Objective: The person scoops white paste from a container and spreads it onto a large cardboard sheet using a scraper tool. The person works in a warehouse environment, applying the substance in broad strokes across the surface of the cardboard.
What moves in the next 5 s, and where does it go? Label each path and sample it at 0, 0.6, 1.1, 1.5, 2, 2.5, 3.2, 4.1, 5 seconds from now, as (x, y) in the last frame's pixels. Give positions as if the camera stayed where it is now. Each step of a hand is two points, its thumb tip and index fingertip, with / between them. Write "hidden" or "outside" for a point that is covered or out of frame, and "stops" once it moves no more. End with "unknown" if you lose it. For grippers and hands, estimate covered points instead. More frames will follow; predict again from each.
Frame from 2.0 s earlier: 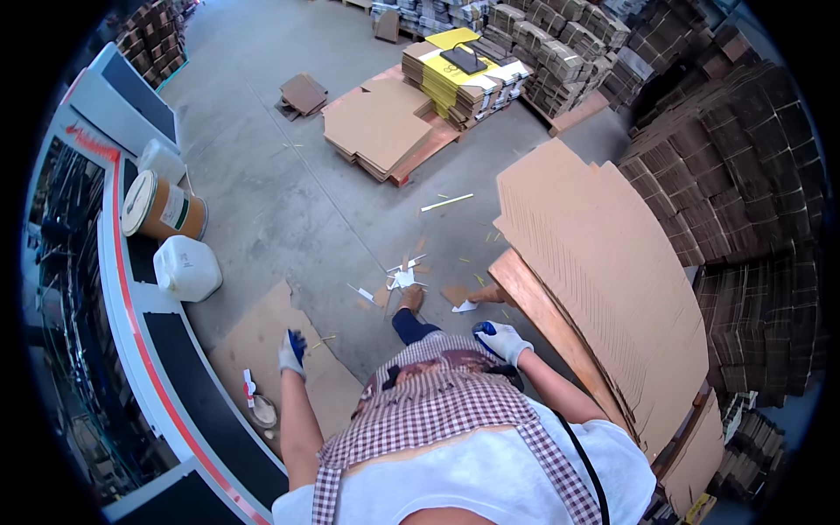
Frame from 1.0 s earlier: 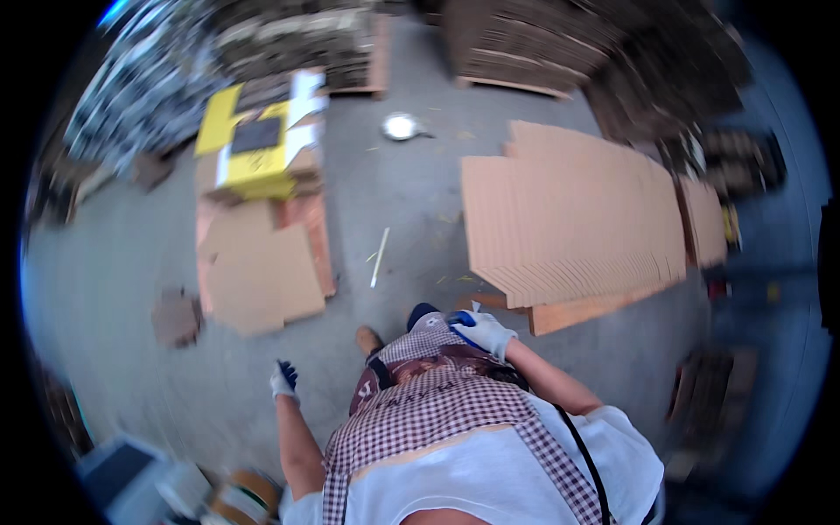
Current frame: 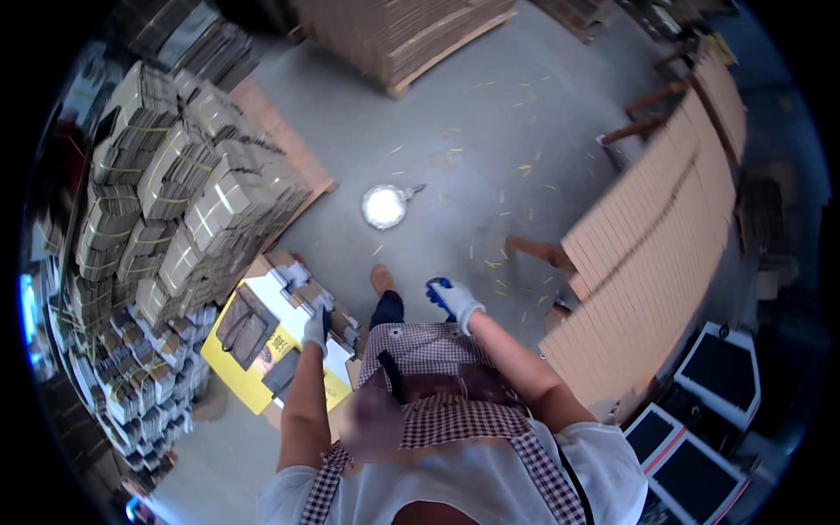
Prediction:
plastic-lined bowl of white paste: (383, 206) (383, 206) (376, 213) (374, 176) (393, 137) (497, 120) (645, 128) (650, 180) (650, 183)
paste-covered brush: (413, 192) (413, 192) (415, 195) (424, 138) (471, 99) (641, 175) (666, 168) (671, 180) (655, 184)
left hand: (320, 304)/(331, 315) (340, 225)/(342, 230) (343, 207)/(352, 214) (333, 151)/(355, 171) (378, 97)/(396, 109) (497, 70)/(508, 87) (642, 98)/(657, 113) (659, 150)/(664, 172) (663, 155)/(667, 180)
right hand: (431, 285)/(429, 288) (410, 200)/(409, 209) (412, 192)/(406, 196) (425, 131)/(416, 135) (480, 85)/(465, 90) (660, 178)/(654, 169) (663, 161)/(674, 179) (668, 166)/(673, 190) (652, 166)/(659, 191)

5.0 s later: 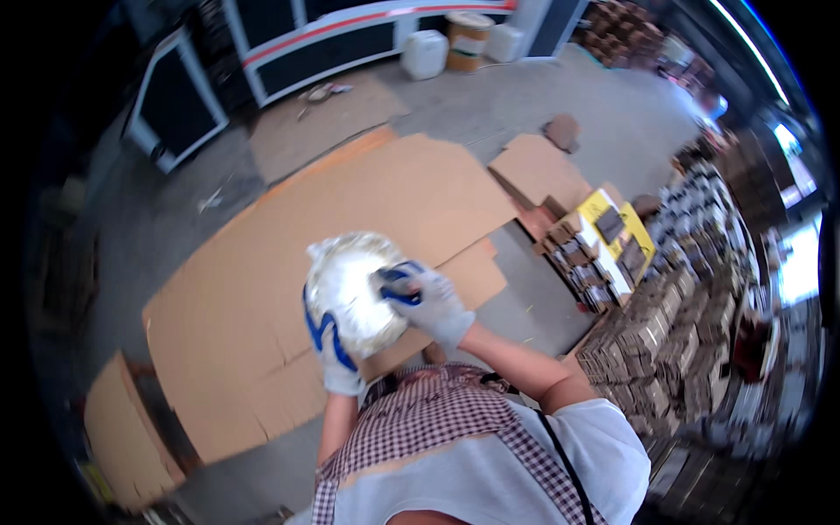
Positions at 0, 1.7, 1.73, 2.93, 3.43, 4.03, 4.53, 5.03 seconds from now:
plastic-lined bowl of white paste: (357, 293) (230, 301) (223, 304) (212, 324) stops
paste-covered brush: (392, 282) (402, 219) (404, 219) (383, 218) (479, 172) (474, 175) (500, 192) (468, 198)
left hand: (329, 321)/(315, 295) (207, 331)/(208, 310) (202, 333)/(204, 312) (349, 269)/(338, 256) (353, 279)/(340, 260) stops
right hand: (388, 303)/(386, 275) (417, 216)/(403, 224) (419, 216)/(405, 225) (389, 215)/(386, 210) (477, 170)/(480, 171) (472, 177)/(475, 175) (504, 192)/(504, 186) (462, 199)/(469, 199)

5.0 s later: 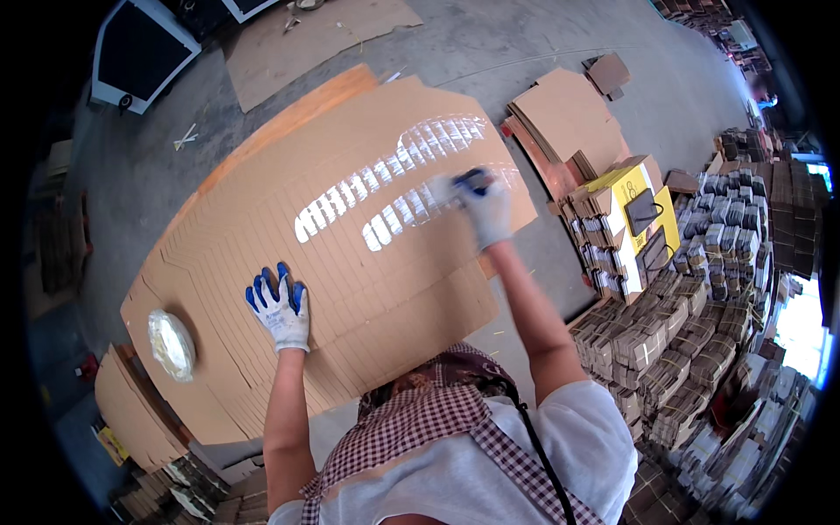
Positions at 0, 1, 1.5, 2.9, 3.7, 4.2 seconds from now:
paste-covered brush: (462, 185) (496, 162) (520, 196) (436, 156) (471, 115) (490, 114)
right hand: (453, 188)/(464, 185) (496, 170)/(496, 155) (516, 208)/(515, 191) (446, 163)/(442, 143) (472, 116)/(477, 108) (482, 114)/(490, 108)

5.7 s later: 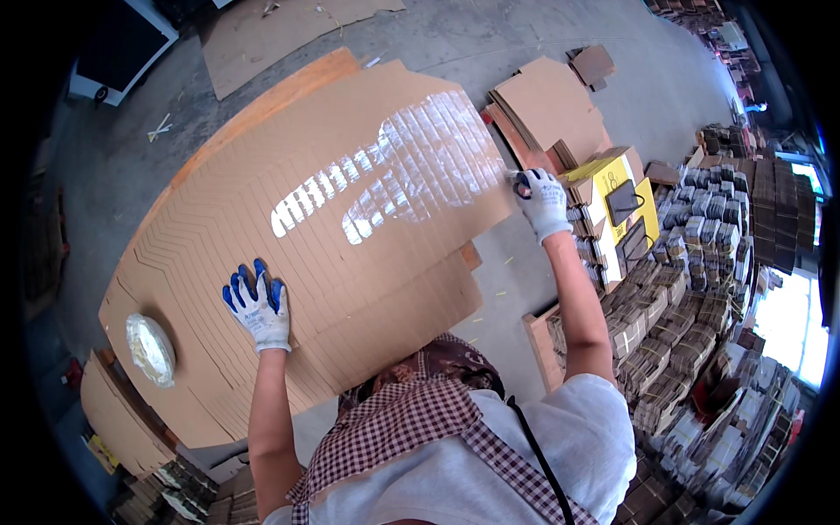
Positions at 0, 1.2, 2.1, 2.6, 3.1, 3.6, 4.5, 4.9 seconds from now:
paste-covered brush: (518, 182) (480, 202) (376, 196) (381, 145) (389, 122) (397, 111) (373, 257) (373, 268)
right hand: (516, 191)/(513, 177) (474, 213)/(476, 196) (373, 204)/(380, 185) (367, 155)/(377, 137) (372, 132)/(383, 118) (393, 115)/(408, 102) (374, 269)/(368, 244) (384, 280)/(371, 258)

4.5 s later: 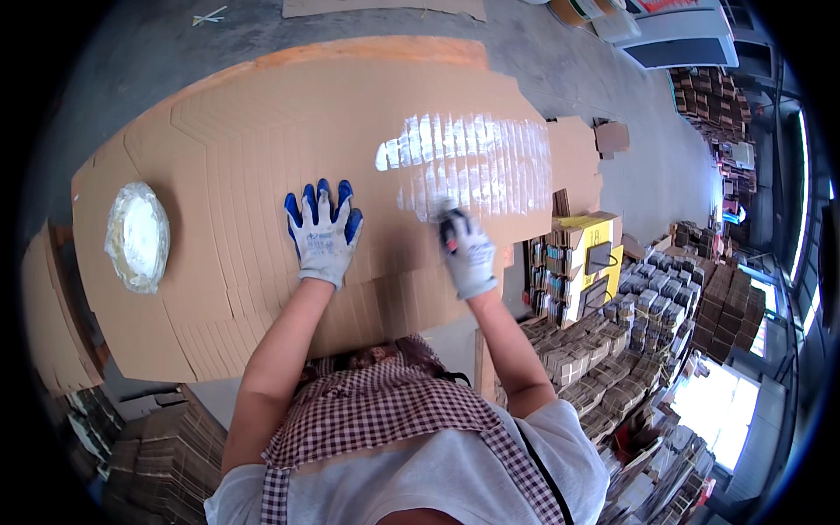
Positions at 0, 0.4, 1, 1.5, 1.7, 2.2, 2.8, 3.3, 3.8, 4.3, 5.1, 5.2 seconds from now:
paste-covered brush: (449, 226) (442, 235) (399, 169) (426, 129) (388, 129) (408, 124) (287, 141) (362, 158) (386, 272) (370, 270) (373, 261) (372, 258)
left hand: (355, 216)/(345, 185) (355, 215)/(344, 185) (357, 214)/(347, 184) (360, 216)/(348, 185) (362, 216)/(349, 185) (361, 218)/(348, 187) (249, 216)/(232, 195) (229, 225)/(215, 207) (228, 195)/(213, 171) (283, 79)/(283, 60) (298, 77)/(293, 58) (301, 79)/(295, 58)
right hand: (443, 237)/(451, 213) (446, 250)/(447, 226) (396, 180)/(406, 161) (407, 139)/(420, 122) (384, 140)/(398, 118) (405, 132)/(420, 115) (280, 153)/(287, 132) (354, 171)/(362, 148) (345, 298)/(354, 274) (336, 305)/(339, 274) (336, 300)/(341, 264) (334, 300)/(341, 261)

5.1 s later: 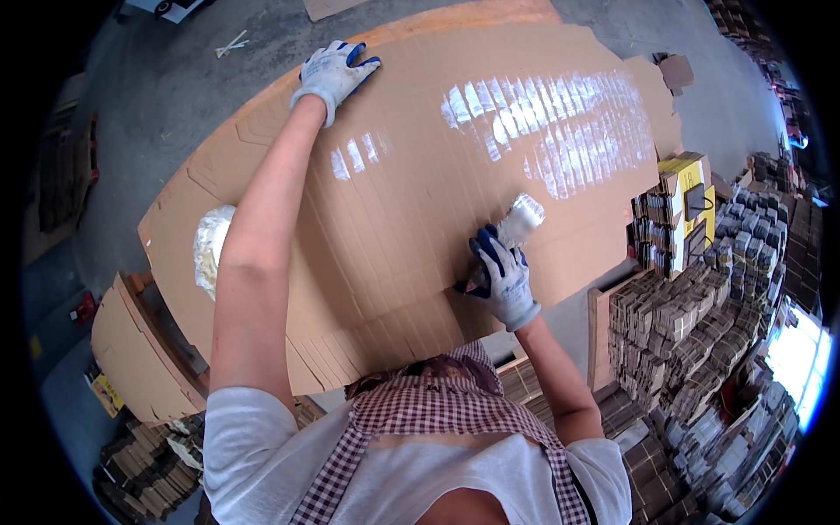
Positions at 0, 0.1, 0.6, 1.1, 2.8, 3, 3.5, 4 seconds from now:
paste-covered brush: (507, 236) (505, 234) (540, 241) (347, 163) (485, 98) (503, 88) (485, 92) (352, 130)
left hand: (374, 62)/(359, 46) (378, 63)/(361, 45) (355, 128)/(337, 98) (338, 221)/(325, 200) stops
right hand: (472, 283)/(475, 245) (470, 283)/(474, 242) (499, 268)/(506, 240) (346, 163)/(353, 144) (470, 103)/(487, 81) (489, 97)/(508, 73) (472, 93)/(488, 84) (338, 143)/(349, 118)

